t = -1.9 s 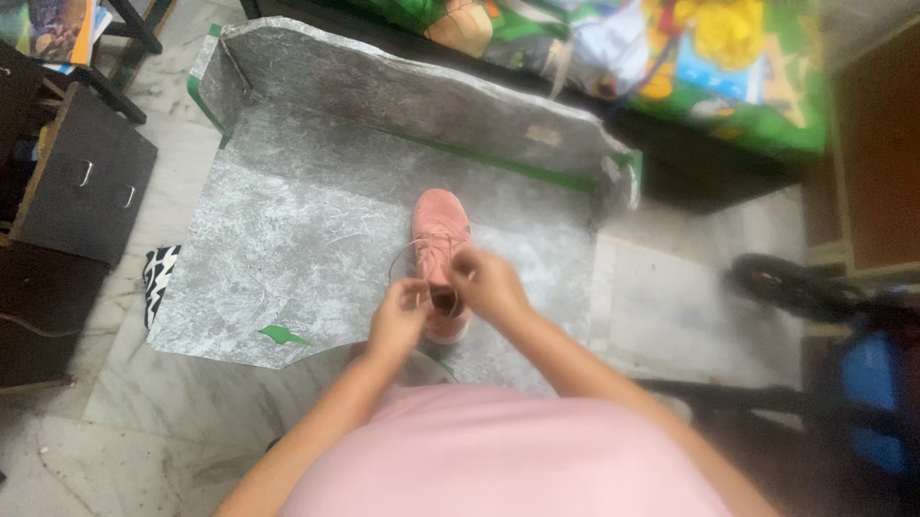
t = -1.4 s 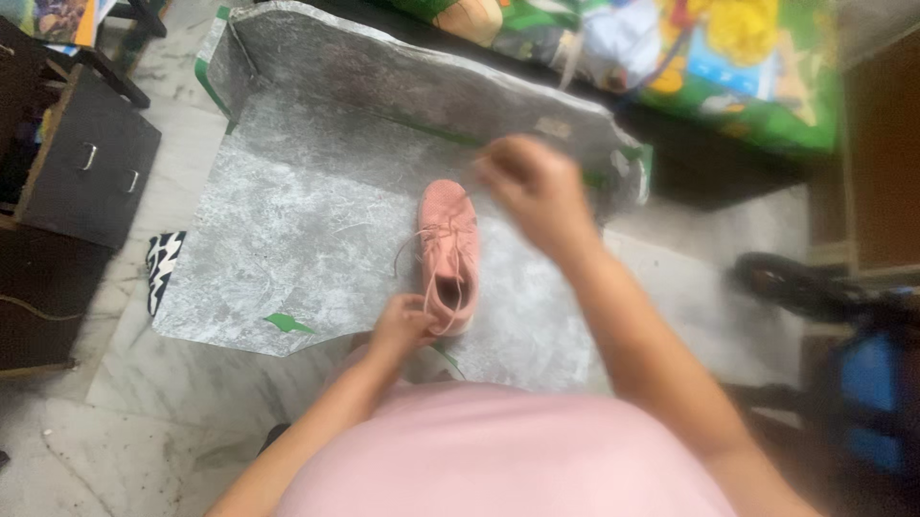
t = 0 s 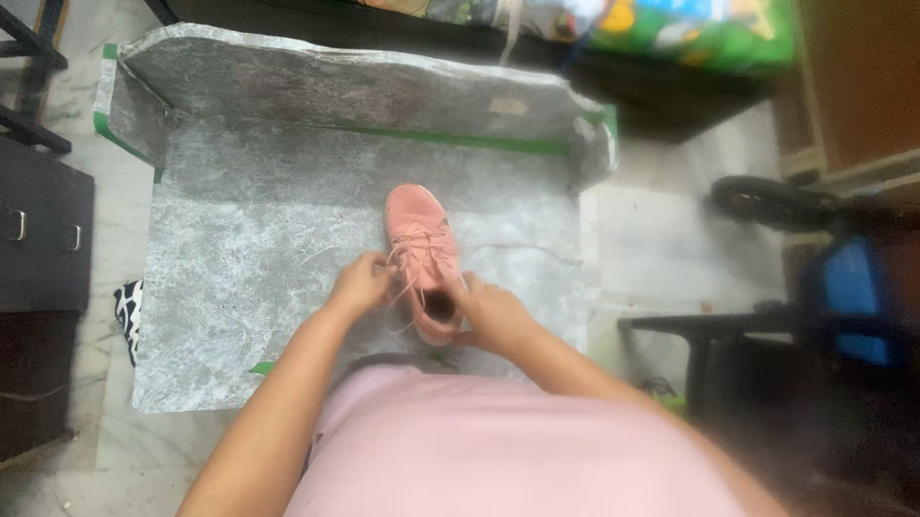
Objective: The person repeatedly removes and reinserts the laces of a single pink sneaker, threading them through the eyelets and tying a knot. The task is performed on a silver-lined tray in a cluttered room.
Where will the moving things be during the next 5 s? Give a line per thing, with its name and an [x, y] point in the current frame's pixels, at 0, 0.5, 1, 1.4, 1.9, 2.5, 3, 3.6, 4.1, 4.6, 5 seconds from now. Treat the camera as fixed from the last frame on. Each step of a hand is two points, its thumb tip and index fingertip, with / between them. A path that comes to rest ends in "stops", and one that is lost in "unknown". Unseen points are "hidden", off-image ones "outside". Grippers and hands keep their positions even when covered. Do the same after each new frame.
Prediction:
pink sneaker: [424, 258] [423, 258] [424, 259] [424, 259] [425, 261] [430, 268] [432, 265] [445, 268] [431, 271] [444, 277] [444, 277]
pink shoelace: [414, 248] [414, 246] [415, 248] [425, 248] [447, 253] [429, 254] [419, 249] [433, 250] [443, 257] [484, 295] [517, 280]
left hand: [392, 269]/[385, 263] [387, 250]/[377, 257] [344, 203]/[333, 213] [203, 146]/[202, 174] [73, 155]/[99, 205] [291, 335]/[263, 315] [427, 332]/[432, 302] [424, 327]/[426, 317] [420, 339]/[424, 317] [562, 309]/[563, 256] [503, 284]/[498, 258]
right hand: [457, 344]/[444, 284] [423, 324]/[425, 288] [419, 309]/[419, 275] [426, 322]/[416, 280] [420, 314]/[410, 277] [443, 288]/[437, 272] [460, 264]/[461, 261] [502, 314]/[505, 310] [692, 241]/[675, 237] [572, 295]/[568, 264] [533, 273]/[537, 258]

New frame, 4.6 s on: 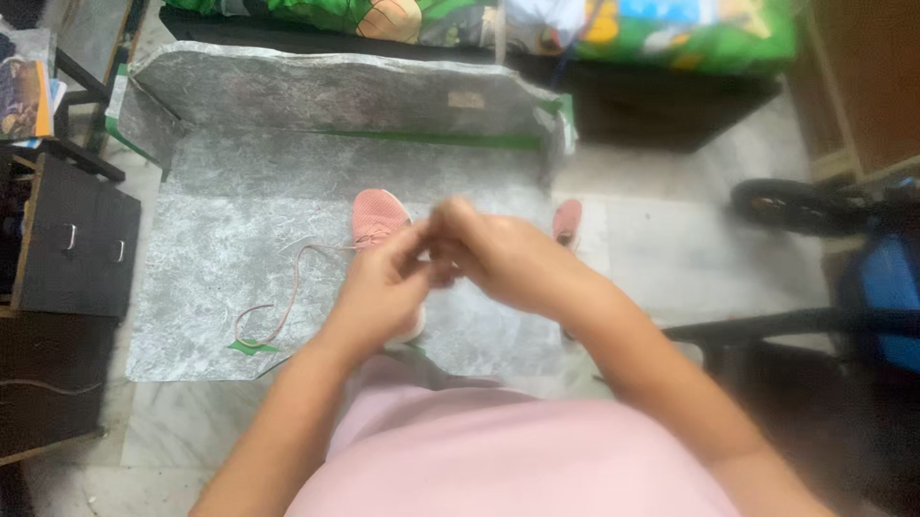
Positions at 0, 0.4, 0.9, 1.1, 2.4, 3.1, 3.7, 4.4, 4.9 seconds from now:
pink sneaker: [379, 237] [379, 237] [379, 237] [379, 237] [415, 290] stops
pink shoelace: [359, 246] [356, 216] [331, 234] [303, 210] [415, 274] [418, 275] [421, 276] [424, 282] [423, 274]
left hand: [439, 262]/[445, 216] [346, 221]/[346, 200] [214, 174]/[217, 166] [170, 146]/[169, 138] [418, 281]/[416, 281] [417, 284]/[415, 283] [420, 284]/[418, 280] [420, 286]/[421, 281] [420, 283]/[427, 273]
right hand: [446, 249]/[440, 220] [368, 210]/[363, 193] [394, 233]/[392, 223] [417, 272]/[425, 251] [429, 280]/[428, 272] [430, 291]/[430, 276] [433, 284]/[433, 284] stops

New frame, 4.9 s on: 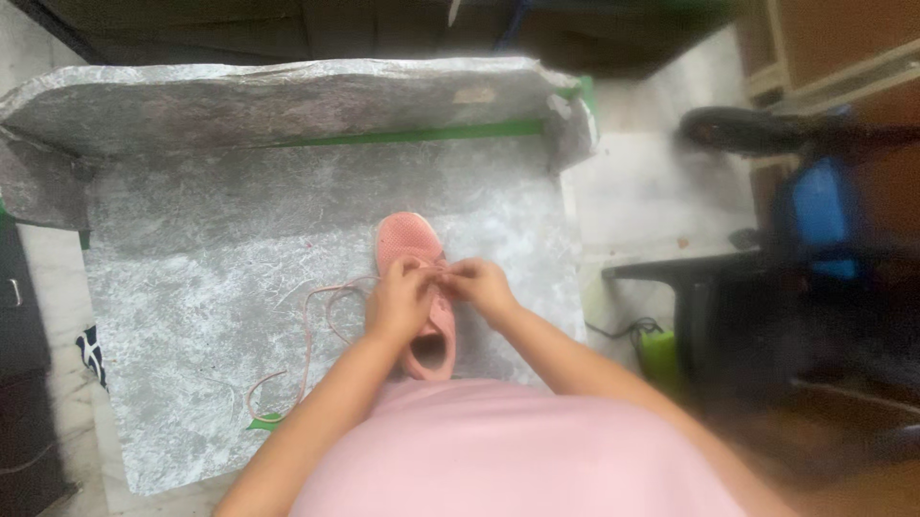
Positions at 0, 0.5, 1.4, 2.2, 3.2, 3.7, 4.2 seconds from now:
pink shoelace: [430, 271] [431, 271] [431, 271] [431, 271] [428, 271] [409, 273] [414, 284]
left hand: [433, 286]/[438, 272] [431, 283]/[430, 277] [429, 284]/[433, 278] [430, 284]/[431, 276] [429, 280]/[411, 253] [446, 352]/[449, 317] [448, 347]/[450, 309]
right hand: [444, 278]/[442, 277] [440, 284]/[441, 267] [445, 275]/[447, 265] [442, 280]/[443, 261] [630, 221]/[650, 197] [447, 279]/[441, 260] [476, 295]/[476, 291]

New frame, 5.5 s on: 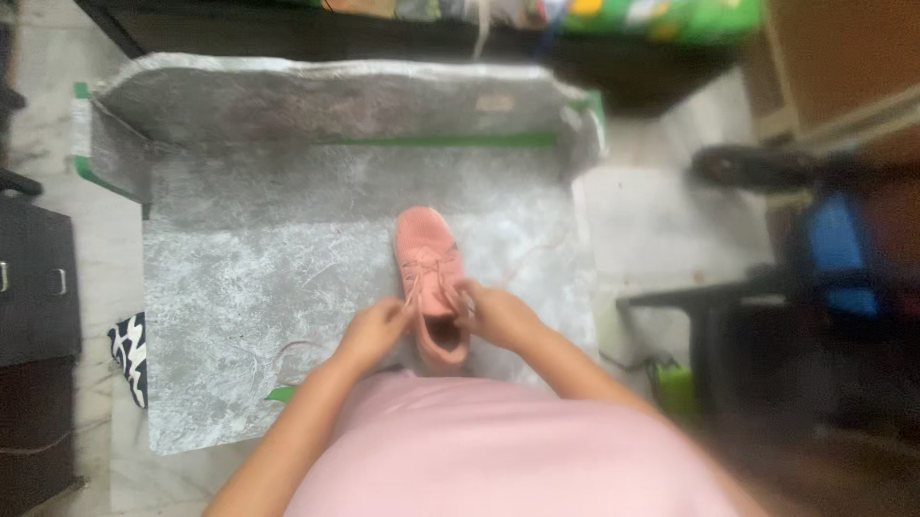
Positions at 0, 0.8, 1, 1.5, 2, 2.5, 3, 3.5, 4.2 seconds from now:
pink sneaker: [434, 286] [434, 286] [434, 286] [434, 286] [434, 286] [434, 286] [434, 286] [434, 286] [395, 265]
pink shoelace: [431, 276] [450, 286] [435, 283] [433, 272] [404, 276] [428, 265] [414, 274] [415, 256] [392, 253]
left hand: [411, 309]/[408, 315] [329, 295]/[333, 286] [343, 273]/[345, 269] [330, 261]/[331, 259] [318, 261]/[290, 215] [435, 301]/[433, 255] [425, 336]/[418, 325] [436, 332]/[423, 324] [394, 285]/[381, 281]
right hand: [459, 322]/[458, 285] [565, 177]/[550, 149] [540, 203]/[526, 177] [550, 203]/[539, 180] [513, 248]/[504, 240] [476, 256]/[451, 206] [503, 300]/[481, 262] [466, 333]/[459, 324] [405, 293]/[410, 291]

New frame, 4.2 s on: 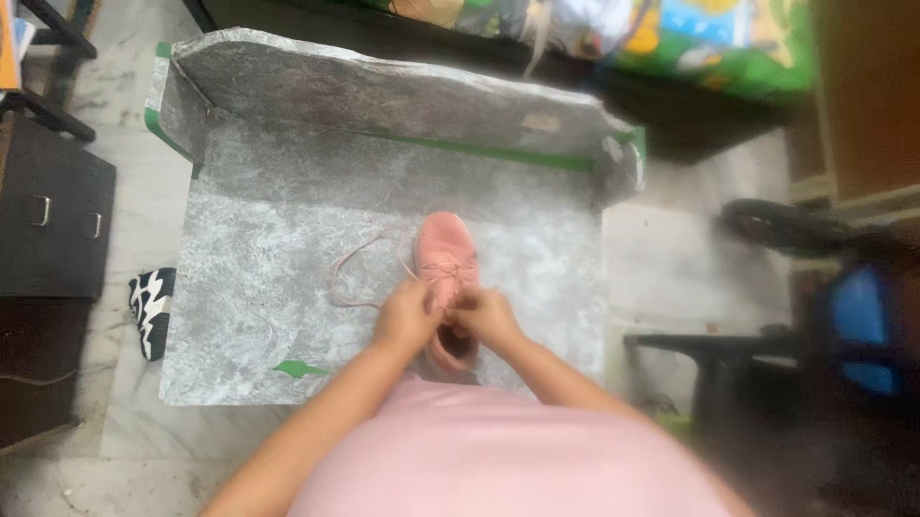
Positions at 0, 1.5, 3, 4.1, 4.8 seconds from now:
right hand: [448, 312]/[452, 311] [454, 298]/[456, 292] [457, 300]/[464, 302] [458, 297]/[459, 293] [452, 304]/[457, 278]

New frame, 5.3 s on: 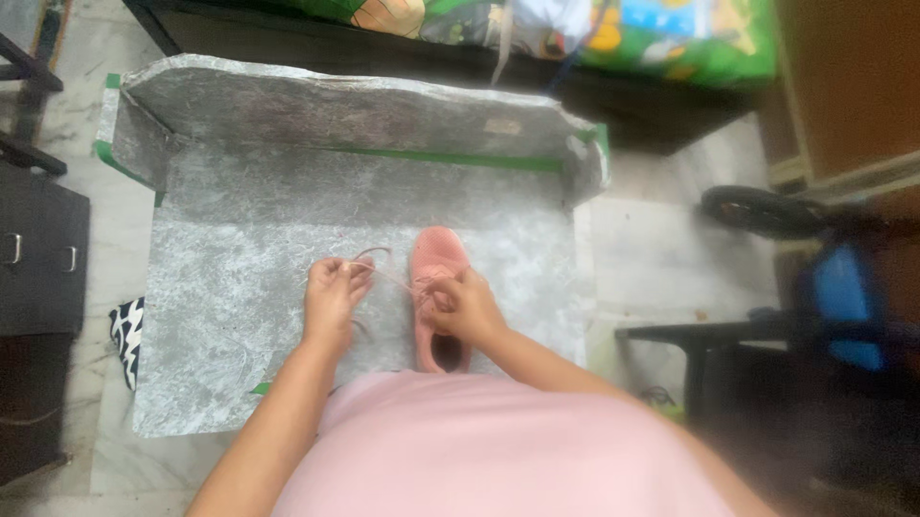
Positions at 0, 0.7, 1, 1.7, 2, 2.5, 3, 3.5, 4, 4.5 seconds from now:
left hand: [348, 265]/[351, 260] [344, 258]/[349, 256] [280, 248]/[283, 243] [117, 308]/[123, 308] [90, 355]/[97, 363] [136, 409]/[106, 396] [383, 336]/[378, 313] [391, 311]/[392, 310] [382, 302]/[380, 304] [371, 264]/[381, 266]
right hand: [429, 315]/[432, 294] [423, 348]/[424, 320] [420, 342]/[420, 318] [423, 339]/[420, 316] [424, 338]/[423, 316] [427, 343]/[422, 324] [424, 351]/[417, 320] [423, 346]/[419, 330] stops

